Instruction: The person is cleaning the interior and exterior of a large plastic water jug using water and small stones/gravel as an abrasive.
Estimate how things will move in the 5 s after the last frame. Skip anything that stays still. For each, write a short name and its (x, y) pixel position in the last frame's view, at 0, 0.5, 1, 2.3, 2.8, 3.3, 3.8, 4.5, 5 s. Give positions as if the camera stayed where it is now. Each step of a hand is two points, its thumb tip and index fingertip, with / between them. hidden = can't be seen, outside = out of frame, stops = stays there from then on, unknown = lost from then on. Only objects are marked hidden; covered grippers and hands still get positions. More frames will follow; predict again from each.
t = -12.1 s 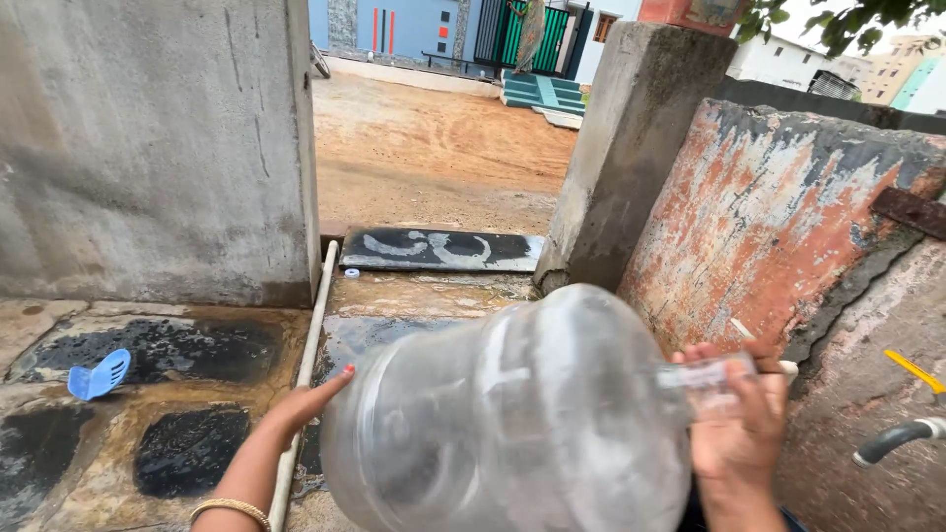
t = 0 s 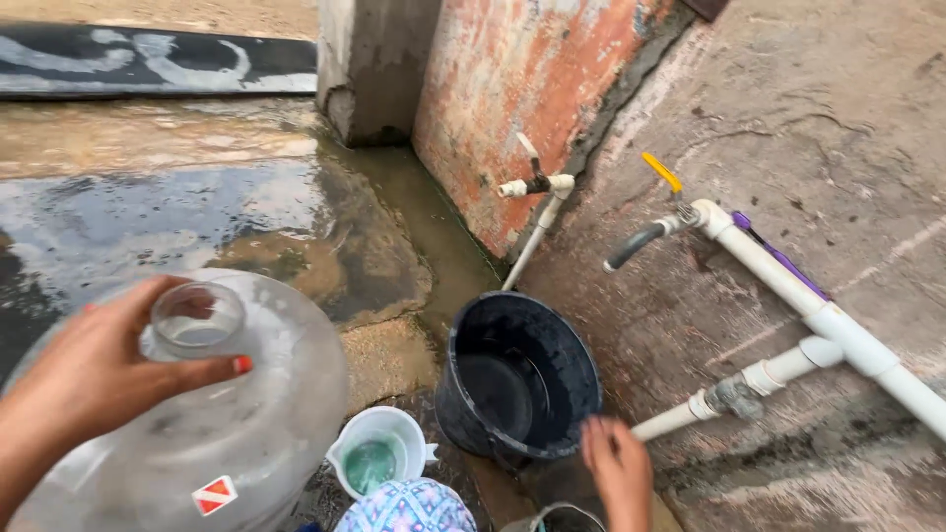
large clear plastic water jug: (185, 414) (179, 417) (174, 394) (201, 364) (197, 382) (190, 407) (226, 351) (213, 335) (234, 335)
purple and teal toothbrush: hidden hidden (544, 348) (253, 332) (260, 361) (250, 356) (292, 333) (308, 331) (312, 316)
left hand: (240, 368)/(198, 303) (261, 332)/(205, 277) (257, 347)/(244, 283) (303, 367)/(290, 284) unknown

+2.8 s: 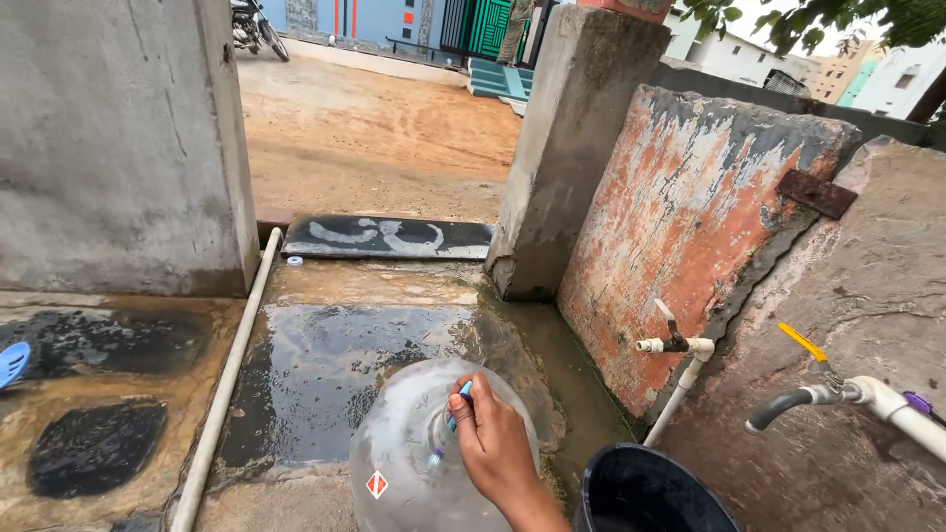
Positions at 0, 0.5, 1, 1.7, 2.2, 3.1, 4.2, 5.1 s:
large clear plastic water jug: (415, 425) (423, 428) (416, 424) (417, 406) (419, 417) (405, 429) (424, 446) (436, 446)
purple and teal toothbrush: (452, 420) (445, 417) (472, 407) (473, 419) (482, 402) (456, 426) (471, 441) (479, 443)
right hand: (454, 393)/(459, 395) (445, 390)/(451, 400) (485, 373)/(482, 380) (485, 389)/(481, 398) (488, 387)/(472, 398) (474, 392)/(461, 403) (480, 408)/(483, 428) (479, 413)/(486, 423)

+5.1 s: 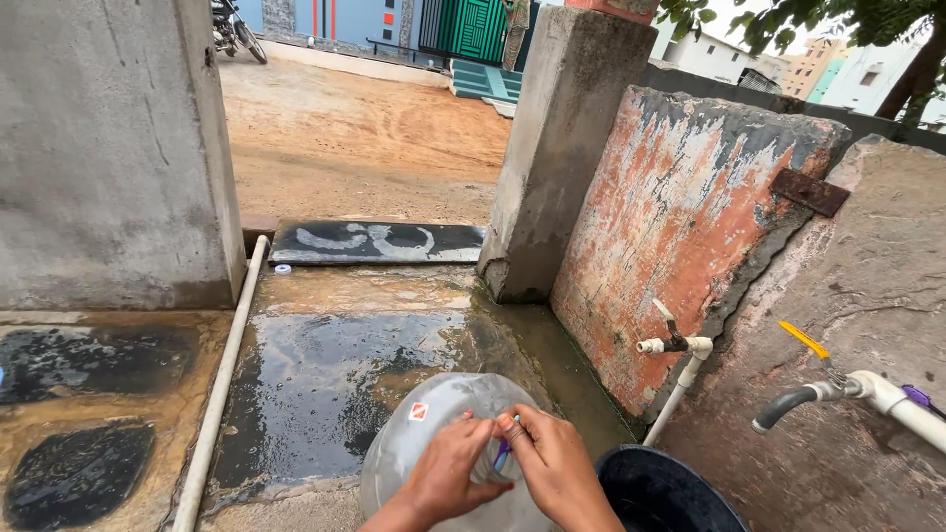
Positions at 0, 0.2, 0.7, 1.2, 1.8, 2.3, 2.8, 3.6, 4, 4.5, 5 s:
large clear plastic water jug: (455, 455) (455, 451) (459, 460) (462, 461) (426, 440) (424, 431) (421, 422) (458, 480) (456, 476) (468, 471) (464, 476)
purple and teal toothbrush: (503, 451) (497, 444) (504, 451) (496, 454) (500, 442) hidden hidden (499, 442) (494, 453) (525, 443) (511, 456)
left hand: (506, 487)/(500, 419) (484, 484)/(498, 408) (500, 503)/(511, 435) (502, 502)/(511, 448) (488, 459)/(492, 434) unknown
right hand: (502, 420)/(507, 430) (503, 417)/(499, 434) (524, 405)/(517, 426) (499, 412)/(506, 428) (500, 411)/(497, 419) unknown

